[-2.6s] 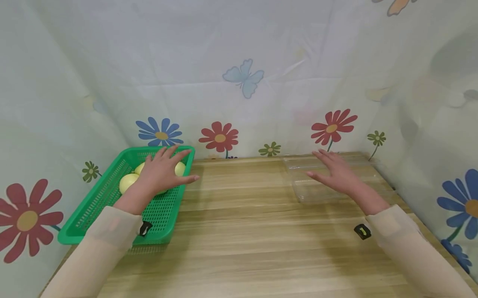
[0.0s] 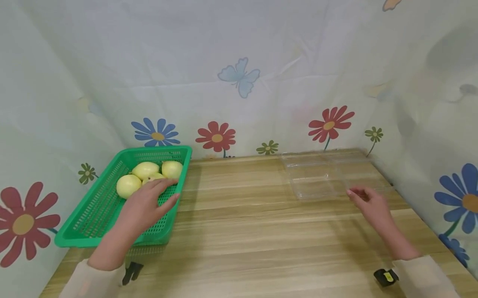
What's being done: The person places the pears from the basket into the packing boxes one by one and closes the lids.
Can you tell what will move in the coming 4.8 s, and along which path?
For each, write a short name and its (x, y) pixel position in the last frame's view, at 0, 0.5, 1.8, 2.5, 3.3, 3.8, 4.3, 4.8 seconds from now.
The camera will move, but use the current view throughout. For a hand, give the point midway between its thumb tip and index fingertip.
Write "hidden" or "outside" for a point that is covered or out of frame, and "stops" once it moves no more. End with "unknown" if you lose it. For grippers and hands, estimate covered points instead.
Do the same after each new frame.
clear plastic clamshell box: (311, 175) (311, 175) (311, 175) (306, 175) (298, 176) (294, 177) (285, 179) (277, 181)
right hand: (341, 189) (338, 195) (334, 188) (329, 190) (319, 192) (314, 192) (304, 192) (296, 195)

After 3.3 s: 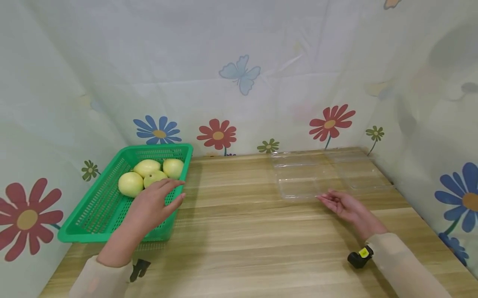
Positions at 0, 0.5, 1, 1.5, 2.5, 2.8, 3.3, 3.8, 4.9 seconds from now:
clear plastic clamshell box: (298, 175) (294, 175) (286, 178) (278, 179) (259, 183) (254, 183) (251, 183) stops
left hand: (182, 189) (181, 189) (180, 191) (182, 191) (184, 192) (184, 192) (184, 192) (183, 193) (164, 171)
right hand: (319, 190) (314, 190) (304, 190) (297, 194) (274, 199) (269, 198) (266, 200) stops

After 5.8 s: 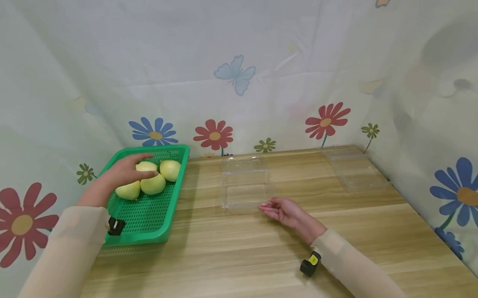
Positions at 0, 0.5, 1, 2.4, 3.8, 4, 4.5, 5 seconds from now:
pale yellow pear: (152, 183) (152, 183) (152, 183) (157, 184) (150, 180) (149, 177) (150, 170) (153, 163)
left hand: (153, 164) (154, 169) (150, 175) (158, 178) (148, 170) (146, 168) (146, 161) (149, 154)

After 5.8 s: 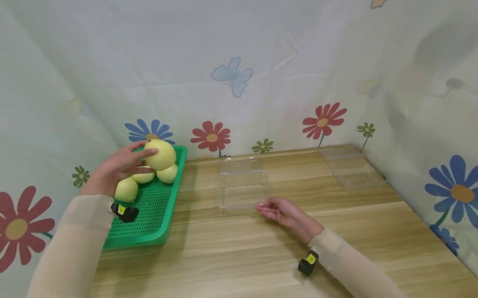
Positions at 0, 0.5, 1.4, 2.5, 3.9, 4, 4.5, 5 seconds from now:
pale yellow pear: (160, 155) (171, 153) (195, 147) (225, 155) (245, 172) (247, 173) (252, 179) (254, 185)
left hand: (156, 146) (167, 145) (189, 138) (219, 146) (239, 164) (240, 165) (245, 172) (246, 177)

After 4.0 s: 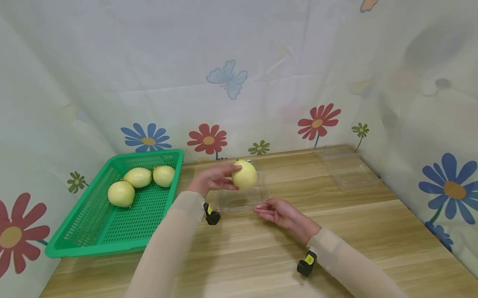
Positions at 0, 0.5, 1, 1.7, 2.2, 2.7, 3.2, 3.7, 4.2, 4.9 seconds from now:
pale yellow pear: (243, 175) (249, 181) (251, 187) (252, 192) stops
left hand: (237, 167) (242, 173) (243, 179) (245, 184) (245, 185) (246, 186) (243, 184) (237, 182) (231, 174) (222, 155)

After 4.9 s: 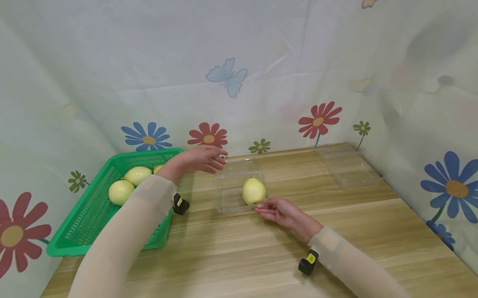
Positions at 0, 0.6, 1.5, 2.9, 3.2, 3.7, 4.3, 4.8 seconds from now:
left hand: (222, 154) (203, 141) (171, 134) (152, 159) (152, 162) (155, 168) (157, 172) (160, 172)

